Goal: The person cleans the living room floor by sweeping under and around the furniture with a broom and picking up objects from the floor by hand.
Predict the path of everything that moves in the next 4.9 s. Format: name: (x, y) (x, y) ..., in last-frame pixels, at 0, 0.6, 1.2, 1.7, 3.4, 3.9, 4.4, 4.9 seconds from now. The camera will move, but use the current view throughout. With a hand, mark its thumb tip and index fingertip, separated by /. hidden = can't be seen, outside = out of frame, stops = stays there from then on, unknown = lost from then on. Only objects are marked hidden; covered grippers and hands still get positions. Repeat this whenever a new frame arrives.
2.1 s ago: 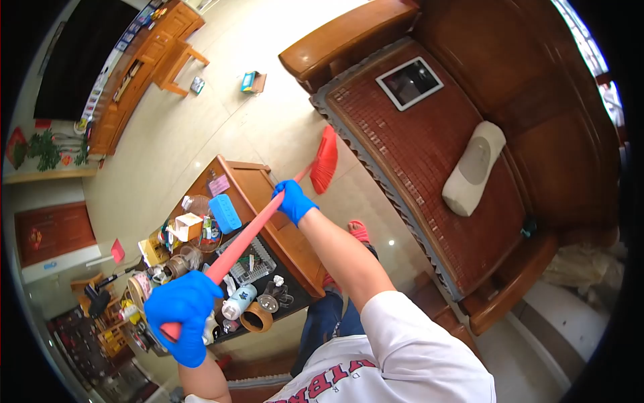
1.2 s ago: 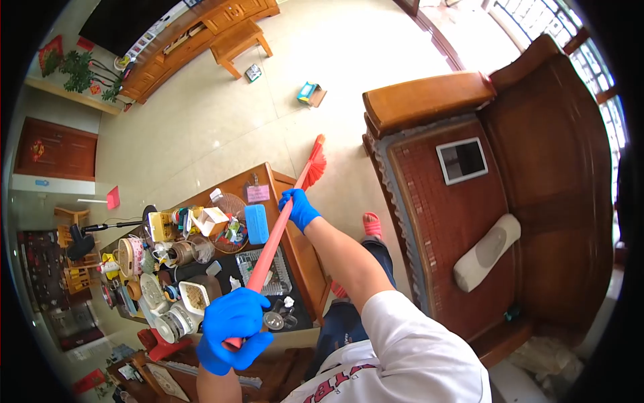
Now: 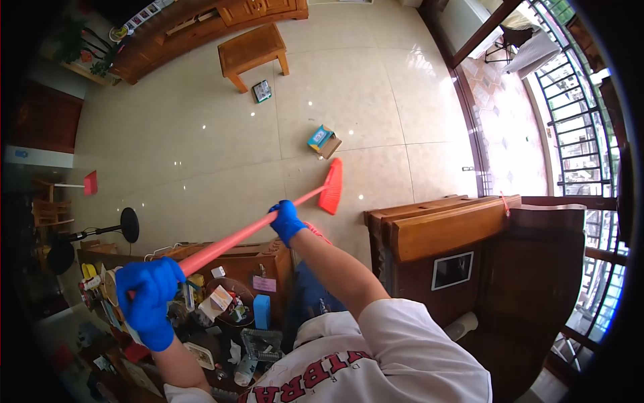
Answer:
red broom: (264, 221) (231, 169) (309, 108) (178, 96) (283, 66) (161, 75) (129, 96) (191, 104)
small blue cardboard box: (323, 141) (323, 141) (323, 141) (203, 66) (179, 142) stops
green and white packet: (263, 91) (263, 91) (263, 91) (263, 91) (263, 91) (186, 32) (225, 113) (225, 113)
left hand: (145, 285)/(153, 304) (53, 291)/(71, 296) (215, 84)/(217, 89) (119, 66)/(113, 73) (214, 49)/(212, 49) (93, 66)/(94, 69) (67, 78)/(73, 78) (99, 27)/(117, 43)
right hand: (278, 200)/(280, 203) (254, 167)/(254, 171) (330, 125)/(329, 130) (193, 121)/(193, 123) (321, 85)/(319, 85) (186, 107)/(184, 106) (167, 115)/(170, 110) (216, 130)/(213, 122)

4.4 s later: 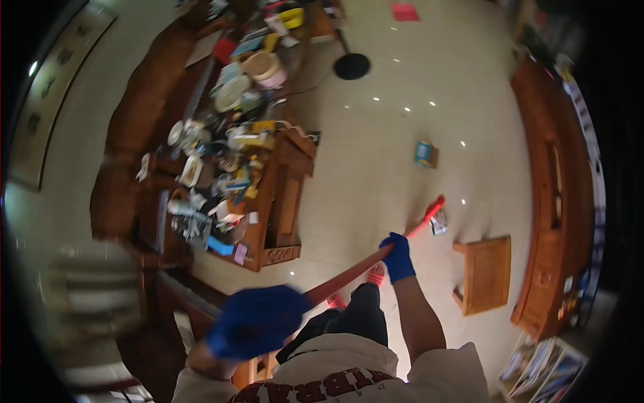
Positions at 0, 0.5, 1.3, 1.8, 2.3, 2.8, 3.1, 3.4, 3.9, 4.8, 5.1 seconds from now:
red broom: (375, 258) (290, 353) outside (302, 319) (318, 222) (322, 194) (316, 213) (316, 228) (384, 278) (367, 256) (365, 257)
left hand: (272, 337)/(271, 342) outside outside (272, 400)/(271, 398) (336, 244)/(333, 246) (352, 218)/(346, 218) (264, 286)/(274, 291) (361, 358)/(360, 336) (316, 330)/(311, 320) (338, 279)/(334, 276) (335, 271)/(330, 269)
right hand: (392, 235)/(393, 243) (341, 295)/(348, 298) (280, 380)/(283, 382) (316, 287)/(319, 287) (317, 220)/(320, 220) (317, 191)/(319, 194) (329, 208)/(331, 209) (333, 220)/(336, 224) (397, 305)/(401, 310) (399, 274)/(400, 274) (389, 268)/(392, 268)

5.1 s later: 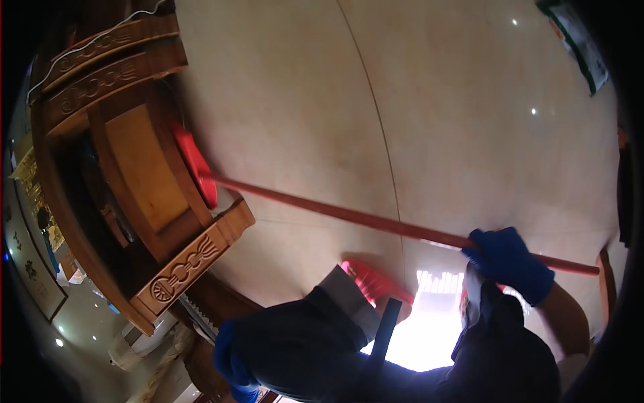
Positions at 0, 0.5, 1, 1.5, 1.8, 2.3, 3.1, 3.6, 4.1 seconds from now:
red broom: (372, 221) (299, 198) (211, 181) (246, 144) (281, 84) (238, 133) (189, 140) (286, 221) (181, 149)
white cable loop: (183, 103) (183, 103) (183, 103) (183, 103) hidden hidden (191, 128) (205, 76) (205, 76)
left hand: (238, 355)/(235, 334) (236, 364)/(233, 349) (237, 380)/(231, 363) (245, 365)/(235, 348) (240, 367)/(224, 352) (239, 385)/(223, 372) (238, 382)/(221, 367) (249, 381)/(228, 370) (249, 385)/(230, 376)
right hand: (466, 252)/(477, 247) (315, 208)/(323, 200) (231, 187)/(231, 185) (267, 139)/(285, 123) unknown

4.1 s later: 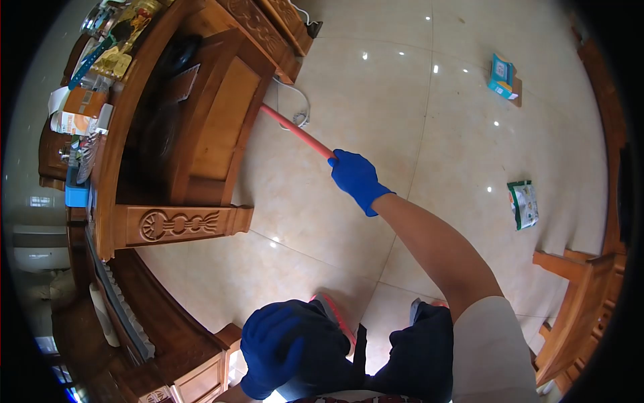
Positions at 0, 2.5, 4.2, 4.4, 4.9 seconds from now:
red broom: (312, 143) hidden (344, 156) (402, 213) (399, 295)

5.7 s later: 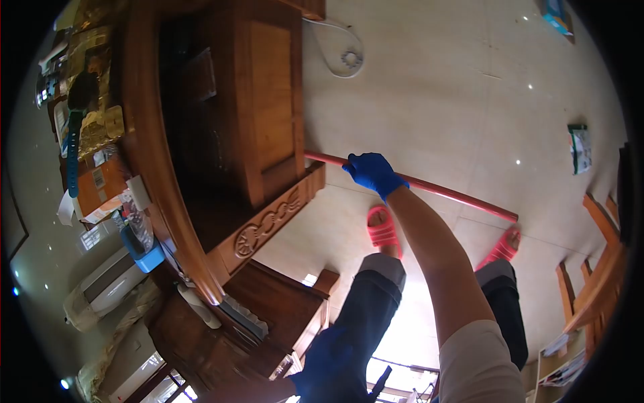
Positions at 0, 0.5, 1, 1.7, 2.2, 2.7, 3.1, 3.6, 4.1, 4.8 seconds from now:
red broom: (413, 182) (452, 162) (512, 146) (569, 243) (537, 213) hidden (583, 173) (553, 273) hidden hidden
left hand: (348, 348)/(343, 331) (354, 351)/(350, 334) (377, 359)/(371, 347) (365, 360)/(359, 346) (359, 362)/(354, 349) (356, 364)/(353, 353) (353, 363)/(351, 352) (365, 363)/(359, 350) (393, 363)/(384, 353) (376, 370)/(366, 360)
right hand: (347, 165)/(355, 162) (382, 161)/(388, 157) (531, 153)/(533, 145) unknown

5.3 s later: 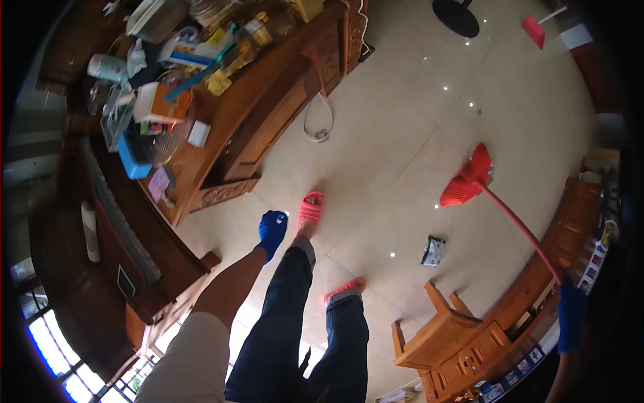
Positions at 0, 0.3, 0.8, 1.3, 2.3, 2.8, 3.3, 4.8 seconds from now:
red broom: (518, 224) (497, 201) (493, 202) (490, 203) (494, 226) (483, 278) (372, 264) (395, 189)
small grey toothed ring: (322, 135) (322, 135) (322, 135) (299, 141) (226, 162) (166, 184) (172, 169) (172, 169)
left hand: (286, 216)/(285, 217) (318, 137)/(318, 135) (324, 139)/(318, 130) (298, 141)/(296, 138) (297, 192)/(298, 192) (166, 185)/(162, 177) (181, 229)/(171, 209) (210, 325)/(214, 319)
right hand: (567, 288)/(571, 280) (549, 262)/(554, 256) (541, 263)/(547, 258) (533, 272)/(539, 267) (518, 313)/(525, 306) (475, 386)/(482, 380) (412, 339)/(410, 345) (447, 241)/(449, 249)

